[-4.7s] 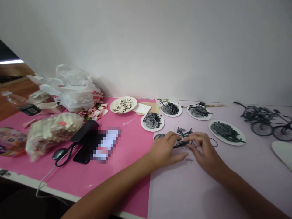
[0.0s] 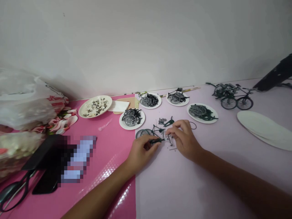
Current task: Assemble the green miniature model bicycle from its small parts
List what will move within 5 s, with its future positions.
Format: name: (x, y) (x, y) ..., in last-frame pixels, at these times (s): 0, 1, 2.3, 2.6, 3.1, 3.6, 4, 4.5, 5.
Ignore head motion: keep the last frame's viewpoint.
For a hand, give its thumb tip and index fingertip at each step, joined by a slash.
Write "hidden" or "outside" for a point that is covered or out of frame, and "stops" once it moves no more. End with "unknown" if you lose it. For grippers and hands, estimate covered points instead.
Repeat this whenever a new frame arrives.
small black screwdriver: (171, 135) hidden hidden hidden (173, 136) (173, 135) (175, 136) (175, 137) (176, 139)
right hand: (175, 131)/(167, 135) (172, 135)/(165, 138) (170, 137)/(168, 142) (169, 141)/(171, 143) (168, 139)/(169, 140) (168, 137)/(172, 138) (167, 136)/(177, 140) (171, 140)/(173, 141) (169, 140)/(176, 144)

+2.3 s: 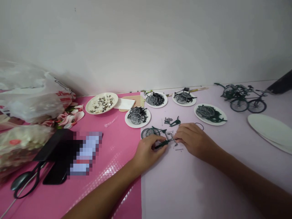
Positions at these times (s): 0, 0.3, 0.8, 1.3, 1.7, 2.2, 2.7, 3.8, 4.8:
right hand: (177, 137)/(175, 142) (176, 141)/(177, 143) (175, 139)/(176, 140) (176, 137)/(178, 138) (175, 135)/(184, 140) (178, 140)/(180, 141) (176, 140)/(183, 144) (175, 139)/(180, 143) (176, 138)/(180, 142)

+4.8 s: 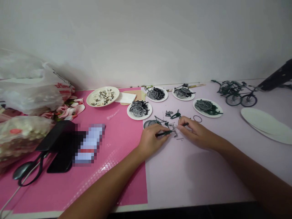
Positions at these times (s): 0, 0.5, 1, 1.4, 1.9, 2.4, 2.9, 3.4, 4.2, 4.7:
green miniature bicycle frame: (164, 129) (164, 129) (164, 128) (163, 128) (164, 129) (164, 122) (163, 121) (162, 120) (160, 117) (158, 116)
small black screwdriver: (183, 125) (184, 126) (184, 125) (183, 125) (184, 126) (197, 118) (197, 119) (195, 120) (188, 123) (182, 124)
left hand: (170, 134)/(170, 131) (170, 135)/(171, 129) (171, 134)/(172, 130) (170, 133)/(171, 130) (171, 134)/(171, 131) (167, 128)/(162, 125) (166, 127)/(165, 123) (163, 127)/(164, 124) (166, 126)/(166, 122) (160, 124)/(165, 124)
right hand: (178, 127)/(181, 131) (176, 125)/(184, 132) (178, 127)/(180, 130) (176, 128)/(180, 131) (176, 126)/(184, 132) (190, 116)/(190, 121) (190, 116)/(190, 118) (187, 119)/(189, 123) (181, 122)/(183, 125) (181, 121)/(175, 123)

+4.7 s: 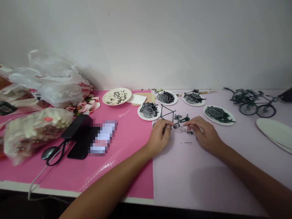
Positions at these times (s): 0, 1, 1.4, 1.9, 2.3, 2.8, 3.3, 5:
green miniature bicycle frame: (167, 117) (175, 122) (173, 124) (172, 123) (175, 122) (178, 119) stops
left hand: (169, 126)/(174, 126) (173, 130)/(172, 128) (174, 126)/(170, 123) (173, 125)/(171, 124) (173, 125)/(171, 124) (164, 122)/(156, 130) (115, 132)/(108, 126) unknown
right hand: (190, 125)/(184, 126) (183, 130)/(183, 129) (185, 128)/(182, 130) (187, 128)/(182, 130) (189, 127)/(184, 129) (193, 126)/(186, 127) (191, 127)/(185, 127) (185, 129)/(184, 128)

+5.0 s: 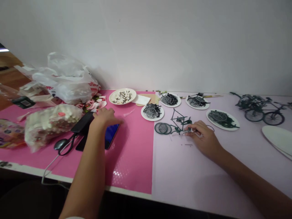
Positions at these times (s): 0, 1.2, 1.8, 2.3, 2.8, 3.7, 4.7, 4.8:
green miniature bicycle frame: (179, 122) (172, 125) (171, 134) (170, 132) (166, 128) (163, 124) stops
small black screwdriver: (191, 131) (190, 131) (191, 137) hidden hidden hidden hidden hidden
right hand: (186, 131)/(185, 131) (187, 131)/(181, 129) (189, 132)/(177, 132) (195, 126)/(193, 119) unknown

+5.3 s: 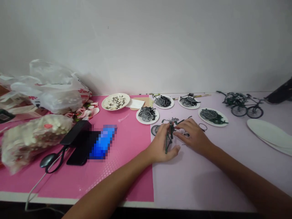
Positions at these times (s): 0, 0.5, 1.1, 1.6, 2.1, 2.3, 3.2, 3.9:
green miniature bicycle frame: (169, 135) (172, 131) (169, 129) (161, 126) (159, 124) stops
small black screwdriver: hidden (183, 127) (182, 129) (192, 126) (192, 126) (193, 126) hidden hidden
left hand: (179, 148)/(175, 125) (179, 143)/(177, 128) (180, 135)/(176, 138) (173, 130)/(164, 137) (167, 126)/(164, 128) (167, 126)/(165, 129) (167, 125)/(164, 131) (166, 123)/(164, 131)
right hand: (175, 133)/(174, 130) (180, 128)/(178, 127) (180, 130)/(178, 130) (183, 125)/(182, 124) (186, 125)/(186, 127) (187, 126)/(188, 128) (188, 124)/(188, 126) (179, 131)/(174, 129)

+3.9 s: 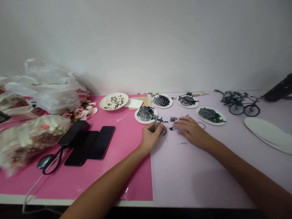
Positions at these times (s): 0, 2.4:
green miniature bicycle frame: (157, 123) (154, 128)
right hand: (177, 130)/(172, 128) (162, 137)/(164, 139)

